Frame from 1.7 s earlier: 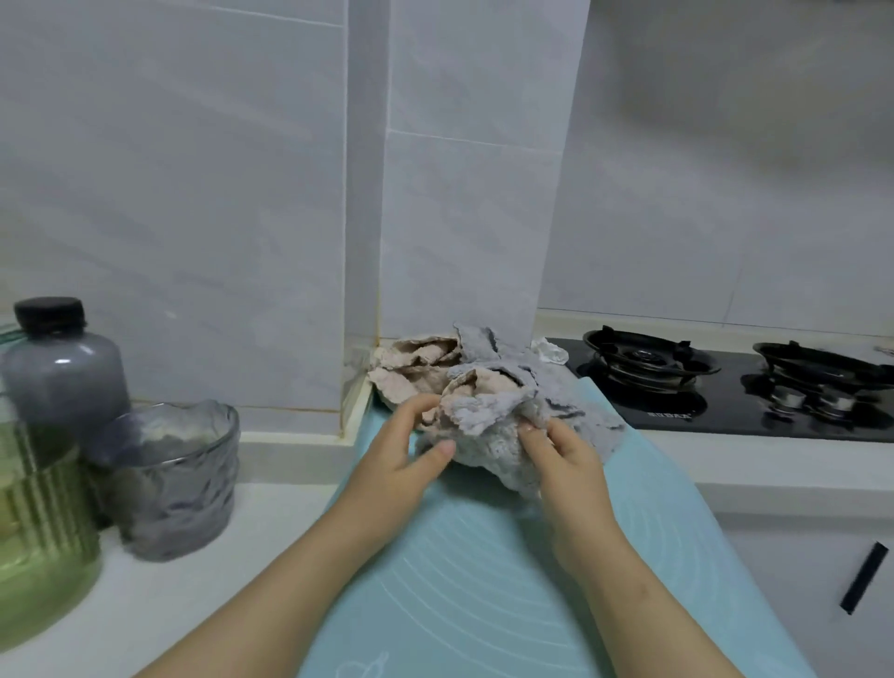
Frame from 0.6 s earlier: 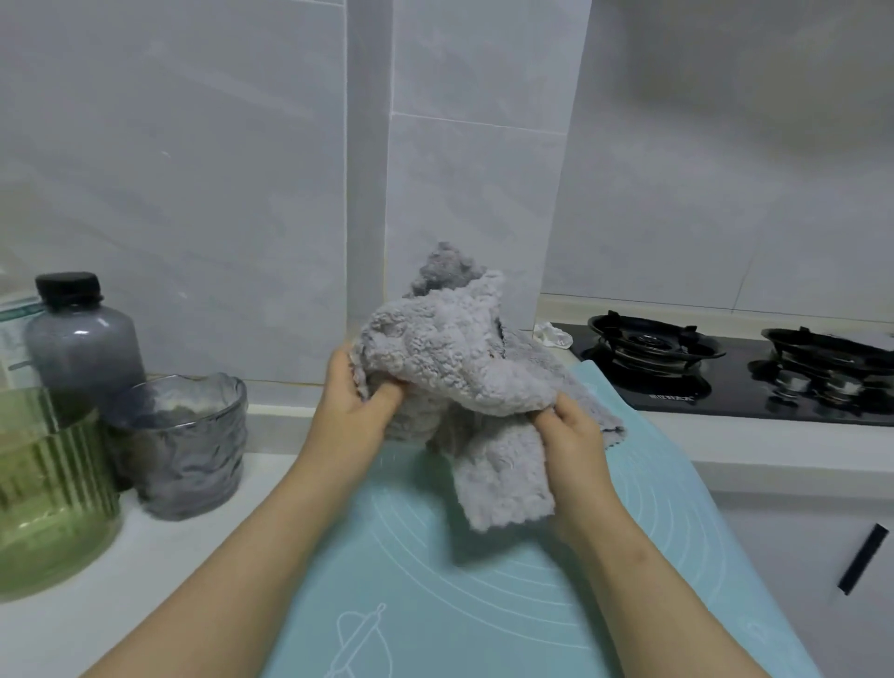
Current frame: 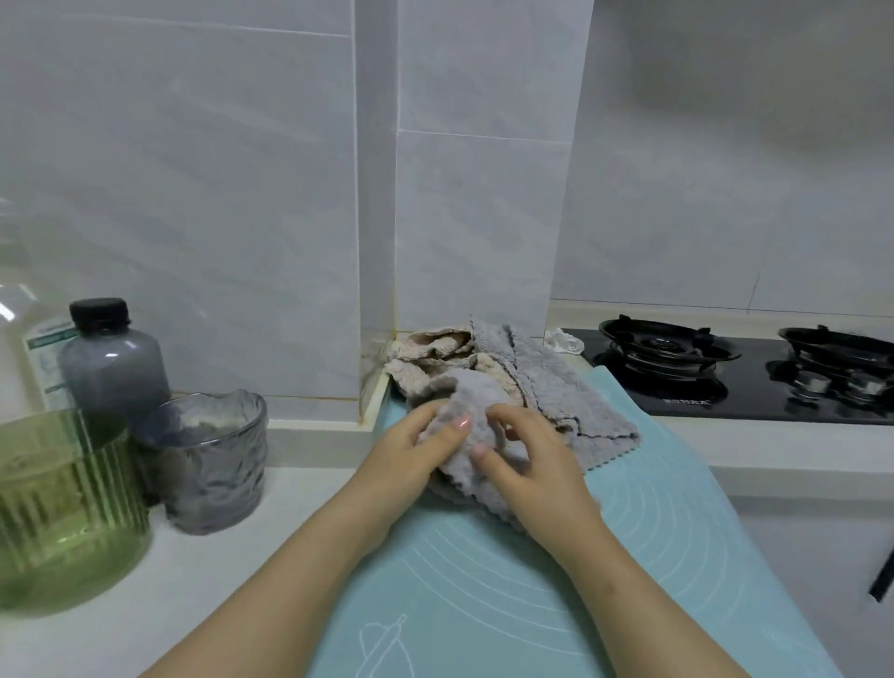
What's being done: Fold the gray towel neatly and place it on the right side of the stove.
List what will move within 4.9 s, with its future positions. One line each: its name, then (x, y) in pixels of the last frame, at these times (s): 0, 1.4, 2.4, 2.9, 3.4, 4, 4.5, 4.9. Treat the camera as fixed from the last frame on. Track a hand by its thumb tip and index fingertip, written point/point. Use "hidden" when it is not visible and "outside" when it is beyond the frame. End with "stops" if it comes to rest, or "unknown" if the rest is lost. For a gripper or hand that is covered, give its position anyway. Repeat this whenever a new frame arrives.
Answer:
gray textured towel: (472, 433) (502, 435) (468, 485) (479, 481) (470, 503) (471, 499) (489, 515) (482, 510)
left hand: (470, 413)/(476, 395) (406, 388)/(403, 354) (434, 425)/(409, 422) (445, 415)/(445, 425) (414, 399)/(417, 384) (411, 417)/(401, 407) (474, 448)/(467, 376) (479, 540)/(480, 507)
right hand: (462, 449)/(469, 409) (580, 387)/(541, 381) (486, 461)/(492, 428) (516, 445)/(492, 423) (514, 427)/(553, 379) (541, 421)/(565, 350) (580, 429)/(591, 399) (490, 480)/(497, 481)

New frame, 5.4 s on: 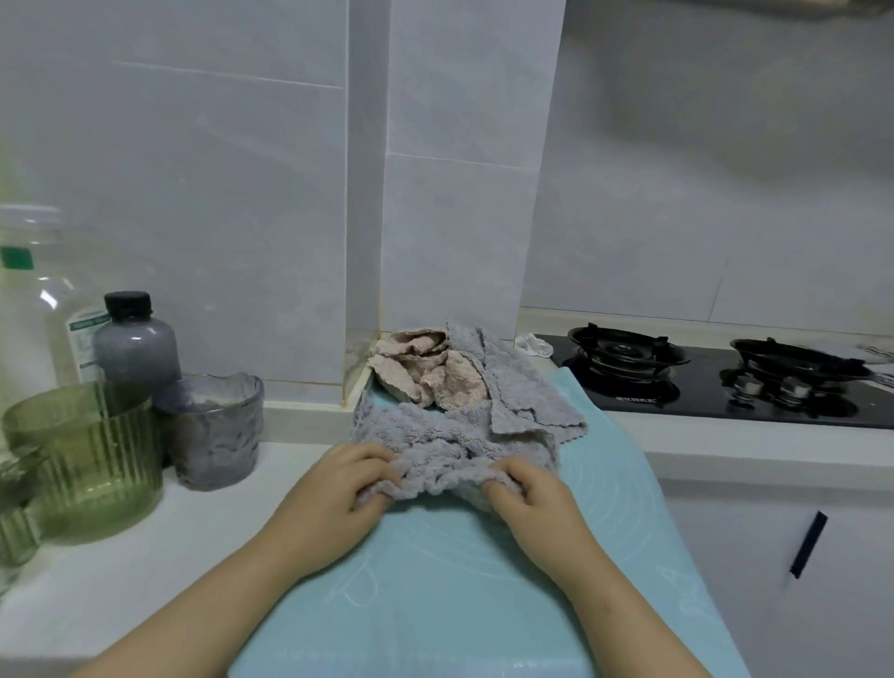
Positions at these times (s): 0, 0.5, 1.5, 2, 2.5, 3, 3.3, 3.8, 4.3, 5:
gray textured towel: (447, 453) (445, 462) (459, 549) (465, 543) (466, 540) (471, 552) (470, 539) (494, 550) (487, 523) (466, 497)
left hand: (388, 491)/(404, 483) (352, 450)/(370, 439) (386, 426)/(388, 429) (406, 440)/(399, 451) (414, 542)/(415, 527) outside/(368, 612) (368, 619)/(392, 586) (336, 595)/(334, 610) (368, 463)/(370, 474) (380, 427)/(379, 437)
right hand: (484, 476)/(489, 496) (539, 460)/(528, 463) (540, 456)/(536, 450) (544, 438)/(564, 398) (555, 543)/(547, 546) outside/(530, 587) (602, 610)/(570, 578) (674, 640)/(662, 647) (635, 502)/(643, 525) (581, 456)/(581, 469)

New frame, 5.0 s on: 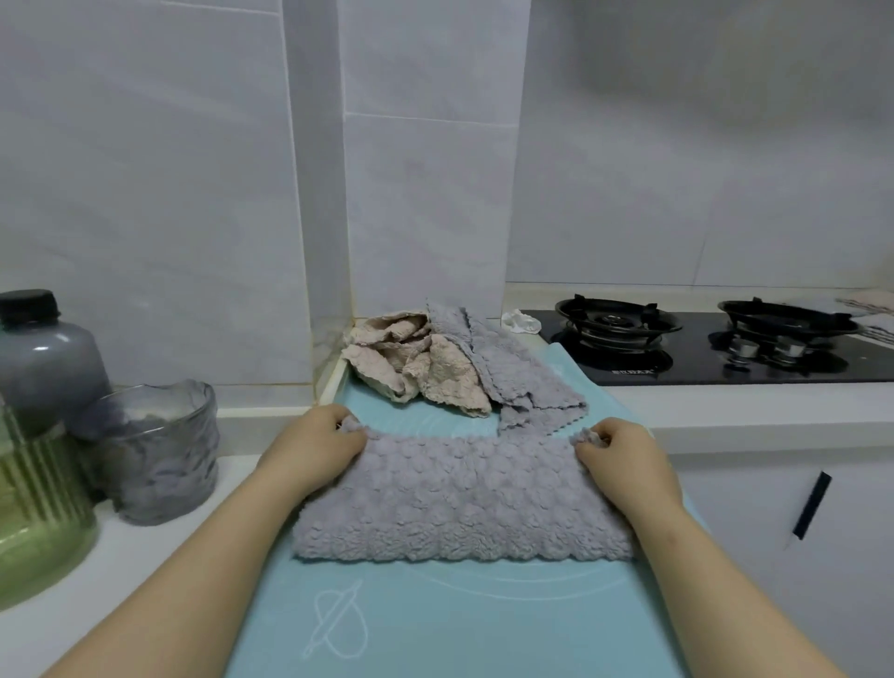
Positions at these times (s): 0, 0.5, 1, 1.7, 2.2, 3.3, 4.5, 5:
gray textured towel: (464, 498) (469, 493) (471, 491) (487, 493) (491, 494) (407, 480) (406, 497) (406, 491)
left hand: (360, 427)/(360, 439) (357, 422)/(359, 432) (359, 420)/(362, 387) (453, 492)/(435, 436) (445, 495)/(434, 448) (382, 439)/(395, 414) (391, 479)/(384, 431) (392, 477)/(385, 435)
right hand: (586, 440)/(587, 455) (590, 427)/(585, 442) (583, 431)/(595, 415) (583, 458)/(609, 475) (591, 452)/(596, 422) (460, 416)/(460, 416) (411, 469)/(411, 427) (412, 476)/(416, 436)

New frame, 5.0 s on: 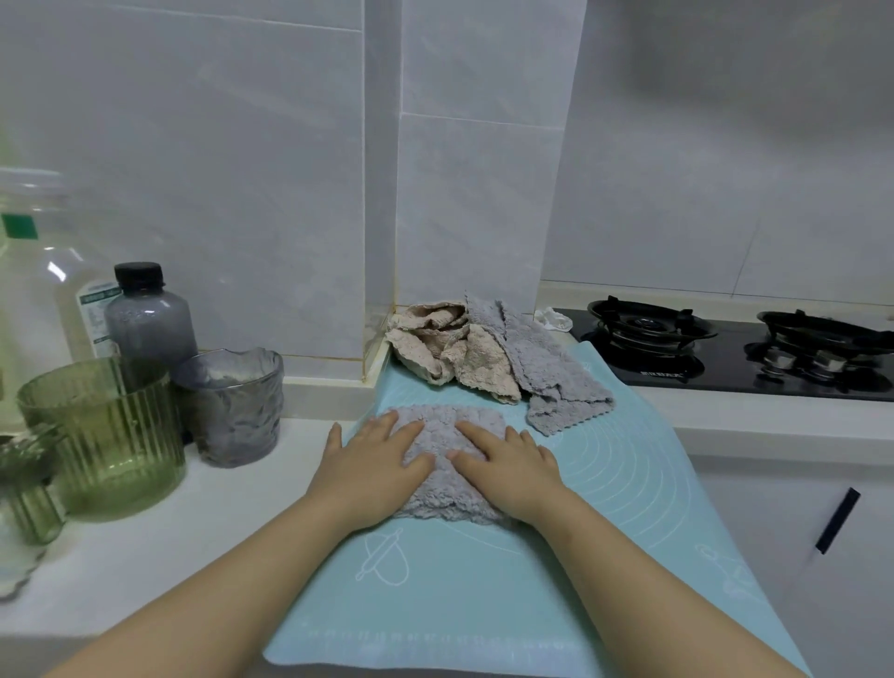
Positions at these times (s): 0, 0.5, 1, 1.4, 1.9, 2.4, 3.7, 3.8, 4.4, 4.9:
gray textured towel: (441, 461) (445, 460) (456, 439) (473, 417) (456, 439) (503, 427) outside outside outside outside
left hand: (430, 447)/(424, 411) (418, 430)/(394, 396) (426, 422)/(393, 378) (425, 390)/(401, 356) (412, 412)/(414, 392) (448, 385)/(465, 365) outside outside outside (893, 302)/(876, 293)
right hand: (447, 448)/(452, 414) (467, 439)/(494, 456) (471, 423)/(468, 402) (517, 409)/(473, 387) (473, 418)/(474, 402) (529, 406)/(543, 404) outside outside outside outside

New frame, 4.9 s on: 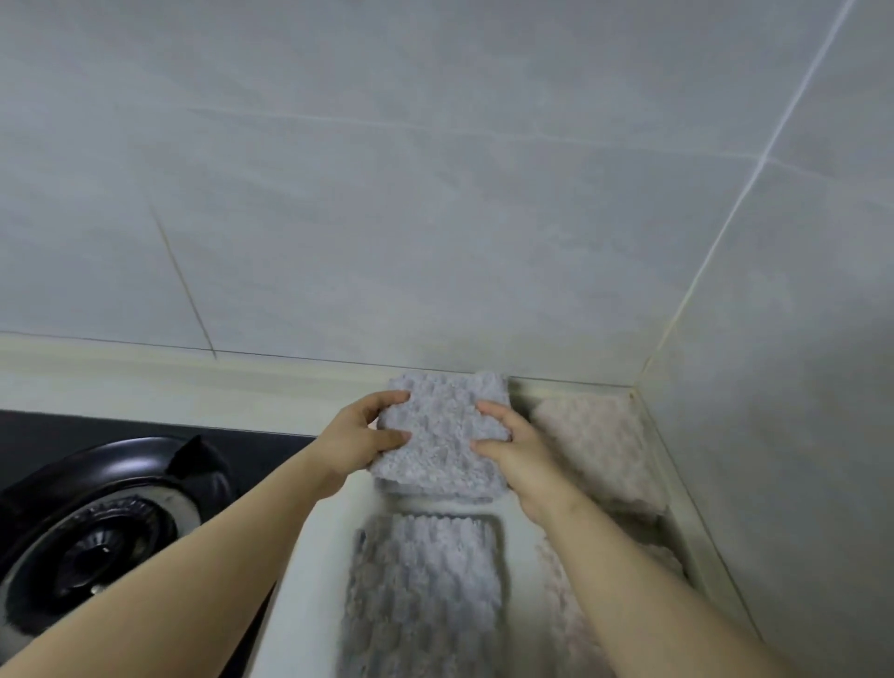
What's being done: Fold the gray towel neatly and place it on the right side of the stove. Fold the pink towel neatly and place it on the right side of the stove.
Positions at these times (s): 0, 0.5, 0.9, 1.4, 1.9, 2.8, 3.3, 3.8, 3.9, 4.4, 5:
left hand: (409, 431)/(412, 395) (405, 441)/(405, 406) (408, 426)/(394, 401) (237, 551)/(243, 502) outside unknown
right hand: (474, 442)/(472, 401) (471, 438)/(467, 407) (456, 432)/(470, 396) (301, 572)/(307, 539) outside unknown

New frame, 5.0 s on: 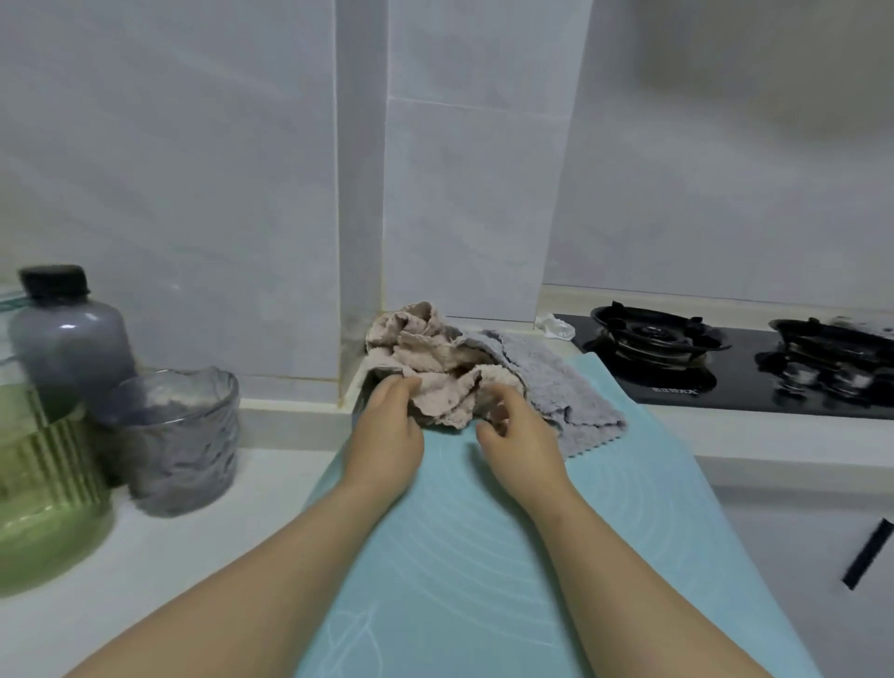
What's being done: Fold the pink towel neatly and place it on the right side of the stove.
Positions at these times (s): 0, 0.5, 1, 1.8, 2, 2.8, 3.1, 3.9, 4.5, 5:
pink textured towel: (444, 384) (443, 379) (460, 411) (449, 392) (472, 399) (522, 492) (496, 547) (479, 560) (485, 554) (486, 542)
left hand: (400, 414)/(414, 371) (399, 369)/(407, 366) (432, 356)/(431, 348) (412, 338)/(414, 327) (464, 363)/(438, 325) (424, 467)/(454, 454) (319, 446)/(362, 418) (431, 398)/(420, 428) (393, 433)/(410, 402) (374, 424)/(369, 400)
right hand: (480, 420)/(474, 386) (464, 406)/(486, 336) (502, 390)/(491, 370) (448, 379)/(465, 338) (484, 379)/(494, 343) (559, 469)/(575, 437) (583, 502)/(617, 535) (547, 450)/(545, 449) (575, 423)/(557, 398) (618, 438)/(636, 417)

